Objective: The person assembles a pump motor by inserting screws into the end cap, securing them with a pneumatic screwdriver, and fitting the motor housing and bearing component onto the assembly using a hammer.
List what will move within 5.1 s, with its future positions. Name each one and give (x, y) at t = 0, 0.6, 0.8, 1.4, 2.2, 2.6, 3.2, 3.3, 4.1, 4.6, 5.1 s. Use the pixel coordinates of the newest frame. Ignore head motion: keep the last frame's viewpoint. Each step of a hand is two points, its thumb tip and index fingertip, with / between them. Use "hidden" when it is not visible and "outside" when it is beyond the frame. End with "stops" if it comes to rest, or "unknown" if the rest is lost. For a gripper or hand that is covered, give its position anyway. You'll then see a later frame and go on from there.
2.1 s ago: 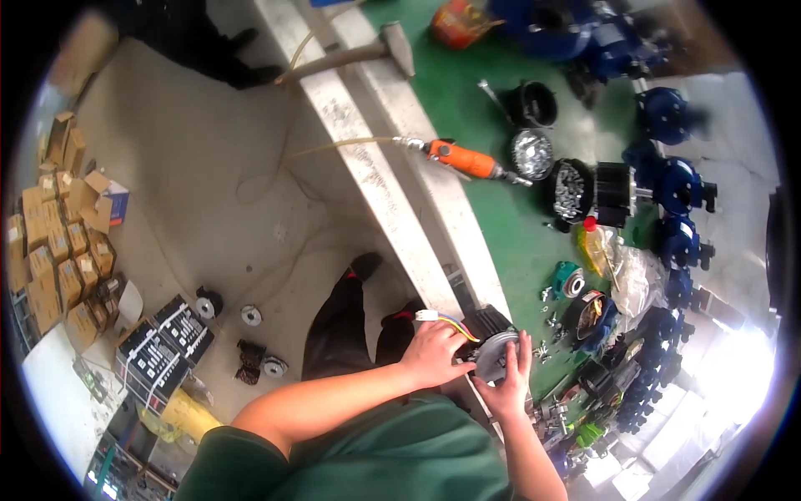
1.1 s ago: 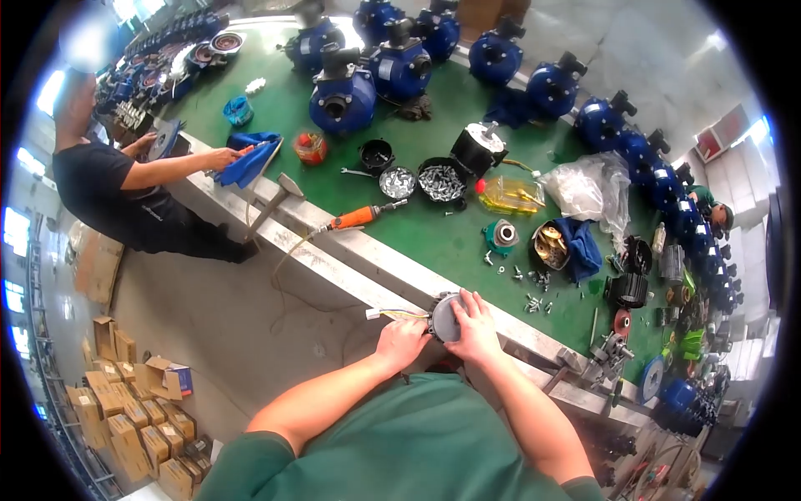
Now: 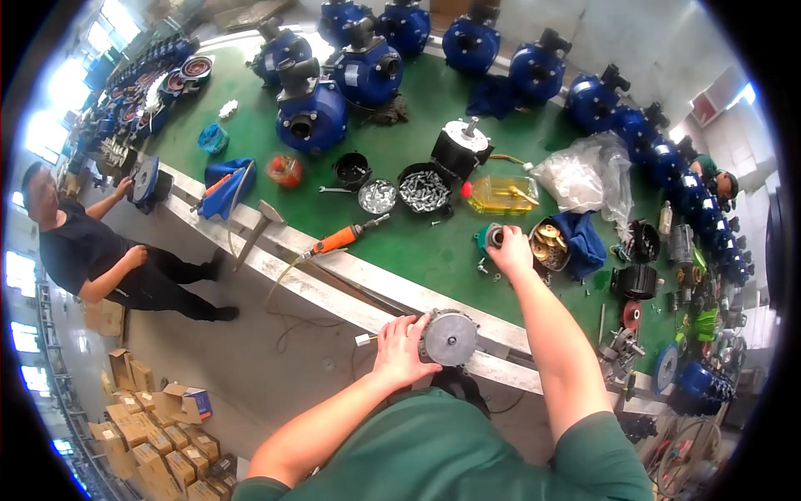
black motor with grey end cap: (448, 337) (448, 338) (446, 338) (430, 335) (431, 332) (432, 331) (431, 330) (433, 330) (449, 345) (449, 345) (442, 342)
teal flanged bearing housing: (492, 238) (496, 241) (501, 283) (448, 339) (451, 339) (450, 340) (449, 340) (450, 339) (446, 333) stops
hammer with dark wooden handle: (569, 367) (569, 367) (569, 367) (569, 367) (569, 367) (569, 367) (569, 367) (569, 367) (576, 364) (521, 353) (469, 344)
left hand: (437, 365)/(428, 315) (428, 367)/(422, 322) (423, 365)/(418, 322) (421, 368)/(419, 325) (421, 360)/(412, 351) (420, 359)/(413, 354) (420, 357)/(413, 354) (420, 357)/(414, 355) (424, 359)/(420, 355) (423, 360)/(419, 353) (428, 357)/(416, 347)
right hand: (493, 250)/(505, 229) (493, 253)/(508, 227) (492, 303)/(508, 269) (452, 365)/(455, 323) (442, 362)/(454, 320) (443, 362)/(453, 321) (445, 361)/(454, 320) (444, 362)/(456, 317) (561, 373)/(565, 375) (521, 372)/(524, 379) (475, 360)/(489, 362)

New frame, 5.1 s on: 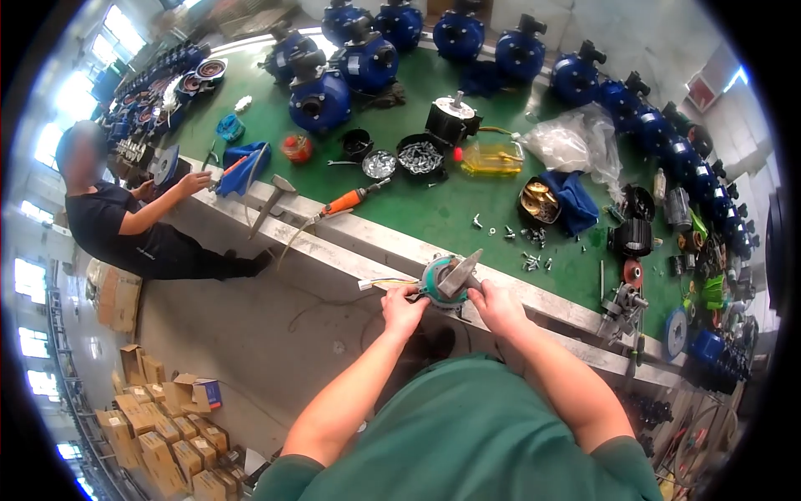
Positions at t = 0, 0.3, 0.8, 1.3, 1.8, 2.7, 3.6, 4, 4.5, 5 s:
hammer with dark wooden handle: (463, 277) (460, 276) (453, 276) (449, 280) (461, 266) (446, 279) (447, 271) (469, 268) (456, 282) (455, 283)

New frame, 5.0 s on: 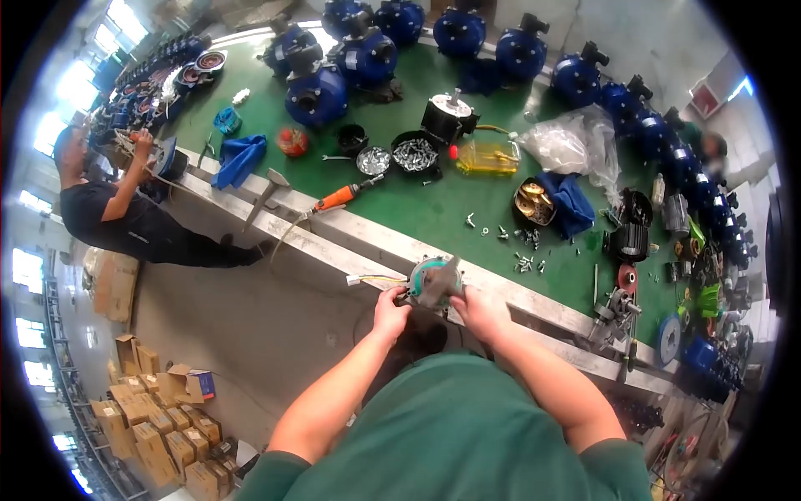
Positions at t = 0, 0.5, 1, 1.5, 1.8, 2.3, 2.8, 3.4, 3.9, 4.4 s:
teal flanged bearing housing: (432, 281) (432, 281) (447, 282) (457, 207) (467, 192) (460, 190) stops
hammer with dark wooden handle: (442, 284) (443, 281) (541, 315) (540, 320) (540, 319) (512, 322) (479, 319) (475, 323) (476, 319) (519, 341)
left hand: (407, 308)/(405, 289) (406, 309)/(402, 288) (441, 306)/(453, 267) (454, 216)/(469, 186) (461, 199)/(473, 173) (441, 285)/(426, 237) (443, 288)/(428, 245) (444, 288)/(427, 242) (445, 289)/(427, 241) (402, 298)/(402, 272)
right hand: (451, 301)/(469, 302) (461, 297)/(476, 302) (533, 322)/(531, 330) (532, 325)/(528, 333) (532, 324)/(530, 329) (501, 324)/(503, 322) (471, 325)/(472, 325) (469, 328)/(471, 329) (471, 326)/(474, 324) (509, 347)/(511, 347)

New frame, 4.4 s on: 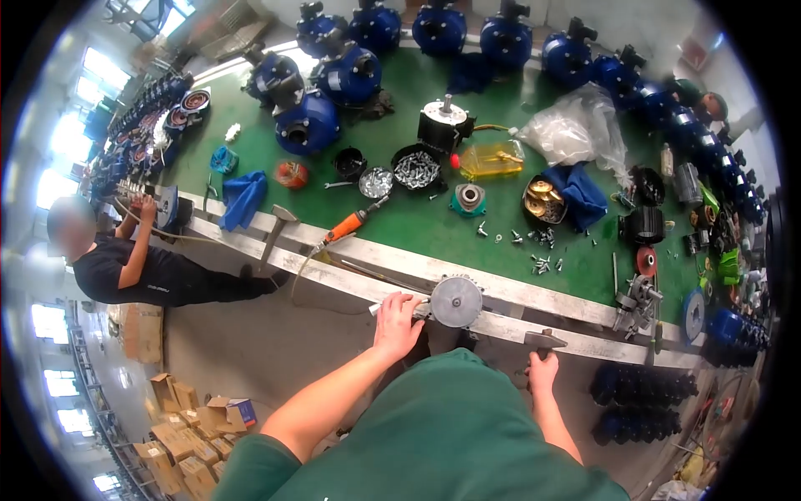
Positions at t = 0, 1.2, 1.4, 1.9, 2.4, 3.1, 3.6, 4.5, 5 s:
hammer with dark wooden handle: (544, 343) (587, 286) stops
small silver screw: hidden hidden hidden hidden (562, 276) (526, 310) (523, 317) (488, 296) (420, 267)
left hand: (423, 323)/(420, 298) (461, 307)/(458, 303) (459, 308)/(456, 304) (461, 307)/(447, 308) (475, 294)/(475, 292) (525, 318)/(523, 314) (523, 320)/(521, 316) (488, 303)/(487, 298) (425, 255)/(427, 258)
right hand: (534, 352)/(536, 351) (590, 298)/(596, 294) (567, 283)/(571, 278) (564, 273)/(564, 270) (566, 269)/(569, 271) (526, 312)/(520, 302) (521, 321)/(513, 311) (493, 300)/(491, 297) (468, 330)/(479, 318)

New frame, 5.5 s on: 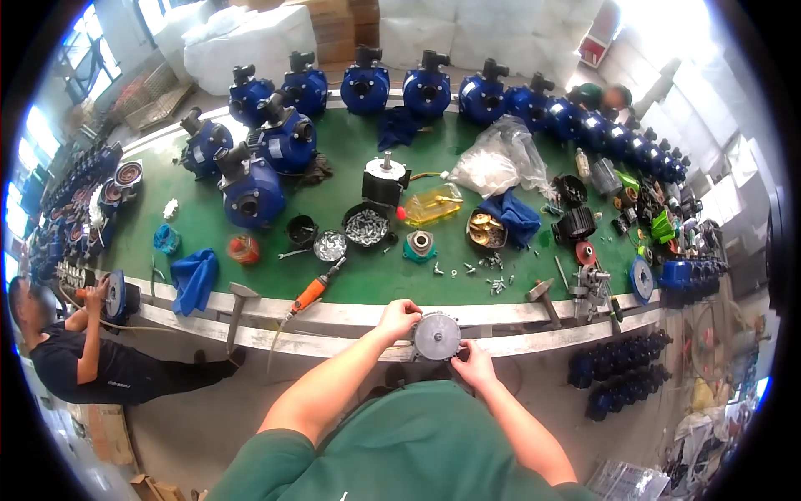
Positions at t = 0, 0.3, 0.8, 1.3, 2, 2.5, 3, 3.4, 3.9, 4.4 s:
hammer with dark wooden handle: (543, 297) (543, 297) (543, 297) (542, 294) (527, 293) (460, 300) (468, 298) (459, 299) (499, 316) (499, 322)
right hand: (453, 359)/(461, 346) (453, 361)/(461, 352) (453, 361)/(461, 351) (542, 323)/(551, 312) (518, 305)/(519, 309) (466, 312)/(462, 314) (468, 314)/(463, 315) (466, 313)/(463, 314) (500, 329)/(500, 330) (473, 358)/(477, 351)

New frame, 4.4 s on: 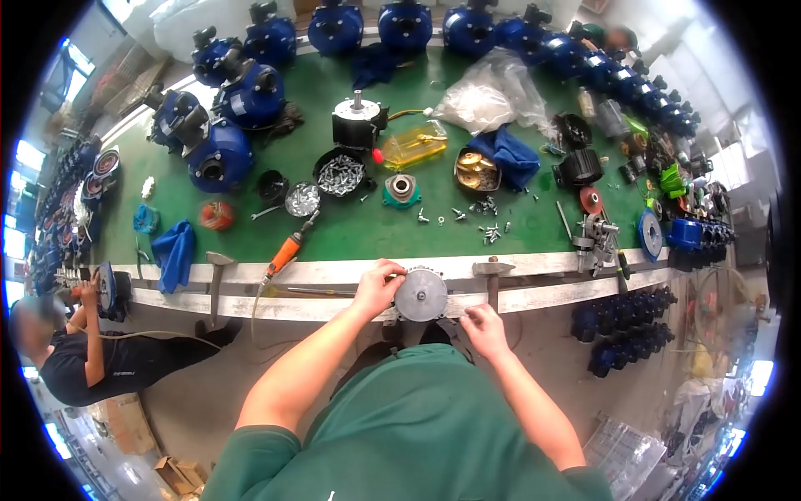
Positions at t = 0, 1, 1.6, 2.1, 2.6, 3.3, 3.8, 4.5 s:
small silver screw: (405, 273) (401, 274) (403, 271) (402, 271) (431, 215) hidden hidden hidden
left hand: (401, 279)/(402, 273) (400, 277)/(398, 273) (401, 276)/(398, 274) (399, 277)/(399, 272) (429, 236)/(428, 231) (437, 218)/(437, 214) (447, 223)/(448, 217) (501, 281)/(501, 280)
right hand: (463, 319)/(467, 311) (499, 264)/(499, 259) (503, 232)/(498, 224) (508, 230)/(505, 224) (514, 251)/(510, 249) (529, 294)/(522, 287) (522, 297)/(516, 290) (502, 291)/(503, 283)

